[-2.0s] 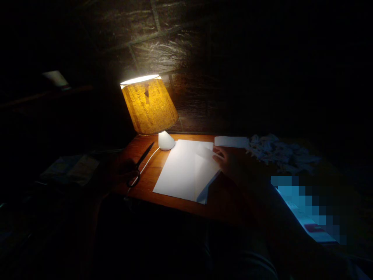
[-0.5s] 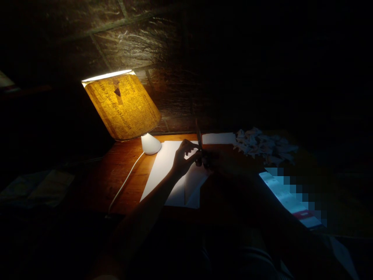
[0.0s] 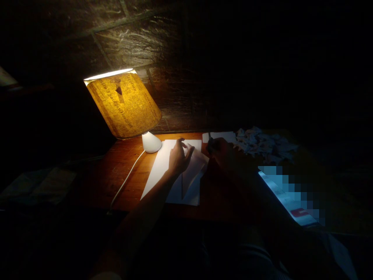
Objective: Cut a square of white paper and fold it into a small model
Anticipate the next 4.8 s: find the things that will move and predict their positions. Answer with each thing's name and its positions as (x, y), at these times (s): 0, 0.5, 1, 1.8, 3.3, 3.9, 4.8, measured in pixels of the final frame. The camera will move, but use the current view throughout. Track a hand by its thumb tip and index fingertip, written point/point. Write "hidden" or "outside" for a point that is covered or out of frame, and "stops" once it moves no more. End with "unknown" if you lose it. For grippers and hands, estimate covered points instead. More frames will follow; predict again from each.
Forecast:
black-handled scissors: (210, 143) (205, 145) (209, 145) (219, 138) (208, 153) (206, 152) (204, 153)
creased white paper sheet: (192, 170) (195, 163) (196, 165) (198, 158) (179, 140) (183, 143) (186, 142)
left hand: (193, 147)/(187, 142) (193, 153)/(192, 149) (195, 160)/(187, 158) (197, 153)/(196, 149) (174, 144)/(176, 136) (180, 146)/(183, 137) (182, 147)/(186, 139)
right hand: (204, 146)/(211, 145) (207, 154)/(211, 150) (206, 151)/(211, 148) (210, 145)/(220, 140) (210, 158)/(214, 163) (209, 156)/(211, 164) (207, 157)/(211, 164)

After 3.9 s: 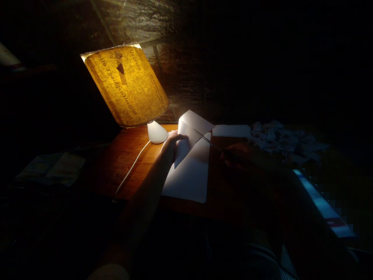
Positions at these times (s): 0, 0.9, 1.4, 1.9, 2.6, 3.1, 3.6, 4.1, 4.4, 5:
black-handled scissors: (217, 147) (215, 148) (215, 147) (223, 140) (249, 124) (257, 121) (234, 131) (215, 139) (202, 154) (192, 170)
creased white paper sheet: (191, 135) (195, 133) (194, 133) (193, 131) (218, 152) (213, 139) (207, 141) (171, 159) (160, 156) (156, 153)
left hand: (187, 137)/(191, 128) (190, 139)/(194, 130) (188, 139)/(190, 129) (185, 135)/(190, 131) (203, 143)/(207, 138) (195, 136)/(194, 139) (187, 140)/(188, 140) (156, 166)/(155, 163) (148, 166)/(146, 165) (153, 166)/(146, 162)
right hand: (221, 152)/(222, 160) (219, 152)/(221, 160) (217, 154)/(220, 159) (216, 148)/(222, 150) (228, 137)/(241, 136) (235, 133)/(248, 131) unknown

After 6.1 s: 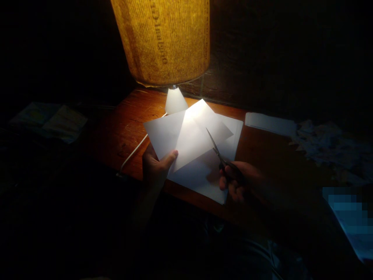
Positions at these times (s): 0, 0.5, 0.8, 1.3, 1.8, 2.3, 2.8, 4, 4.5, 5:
right hand: (222, 165)/(220, 175) (221, 165)/(221, 176) (221, 164)/(221, 176) (220, 166)/(221, 176) (218, 167)/(221, 176) (217, 169)/(221, 175) (216, 172)/(221, 176) stops

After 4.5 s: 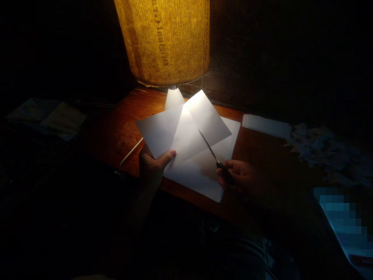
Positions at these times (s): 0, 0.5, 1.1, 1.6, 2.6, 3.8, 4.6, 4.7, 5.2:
creased white paper sheet: (184, 131) (184, 130) (187, 132) (196, 141) (198, 143) (196, 143) (195, 143) (195, 143) (194, 146)
left hand: (176, 150)/(162, 137) (175, 150)/(161, 137) (178, 152)/(164, 139) (186, 158)/(175, 144) (187, 161)/(176, 143) (179, 150)/(174, 144) (178, 150)/(175, 144) (178, 150)/(175, 144) (180, 152)/(175, 146)
right hand: (211, 170)/(218, 174) (211, 171)/(218, 175) (215, 168)/(220, 175) (219, 163)/(219, 172) (217, 162)/(218, 168) (214, 165)/(218, 171) (213, 164)/(217, 171) (213, 165)/(217, 172) (217, 164)/(217, 172)

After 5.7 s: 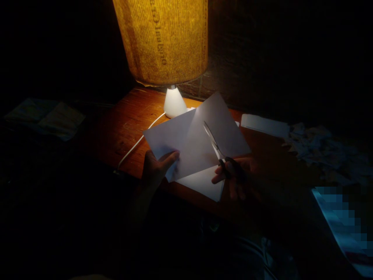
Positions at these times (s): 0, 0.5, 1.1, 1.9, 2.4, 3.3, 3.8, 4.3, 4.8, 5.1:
black-handled scissors: (220, 154) (219, 152) (222, 149) (221, 151) (219, 150) (221, 152) (221, 151) (221, 150) (231, 147) (250, 139)
creased white paper sheet: (196, 141) (195, 146) (199, 151) (198, 152) (198, 153) (198, 151) (197, 151) (188, 155) (187, 150) (178, 144)
left hand: (179, 152)/(172, 150) (185, 158)/(174, 156) (189, 165)/(179, 160) (187, 165)/(180, 161) (188, 165)/(180, 161) (188, 164)/(179, 161) (188, 164)/(179, 161) (187, 164)/(178, 159) (183, 161)/(175, 158) (179, 157)/(170, 158)
right hand: (220, 161)/(217, 174) (219, 161)/(218, 172) (221, 156)/(214, 168) (219, 158)/(221, 172) (218, 157)/(215, 172) (217, 160)/(218, 173) (216, 158)/(216, 172) (216, 157)/(212, 168) (226, 152)/(223, 165) (240, 141)/(237, 152)

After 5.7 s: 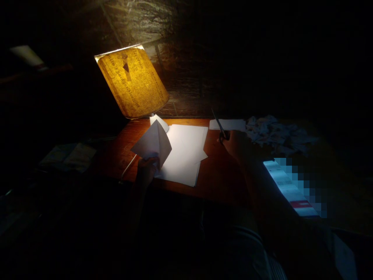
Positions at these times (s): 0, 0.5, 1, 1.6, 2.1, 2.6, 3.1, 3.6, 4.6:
black-handled scissors: (221, 129) (219, 131) (221, 133) (232, 122) (270, 104) (254, 110) (169, 136) (114, 159) (118, 157)
creased white paper sheet: (153, 145) (165, 149) (164, 160) (165, 161) (165, 161) (165, 161) (165, 161) (165, 161) (190, 138)
white paper strip: (201, 152) (201, 152) (201, 152) (201, 152) (216, 119) (221, 121) (229, 124) stops
left hand: (159, 158)/(155, 159) (164, 157)/(159, 149) (162, 158)/(160, 142) (196, 156)/(202, 147) (213, 125)/(213, 118) unknown
right hand: (218, 140)/(222, 140) (215, 139)/(220, 140) (215, 137)/(218, 140) (224, 130)/(227, 130) (249, 115)/(248, 117) (237, 121)/(237, 123) (214, 129)/(209, 134) (212, 134)/(210, 142) (208, 130)/(210, 131)

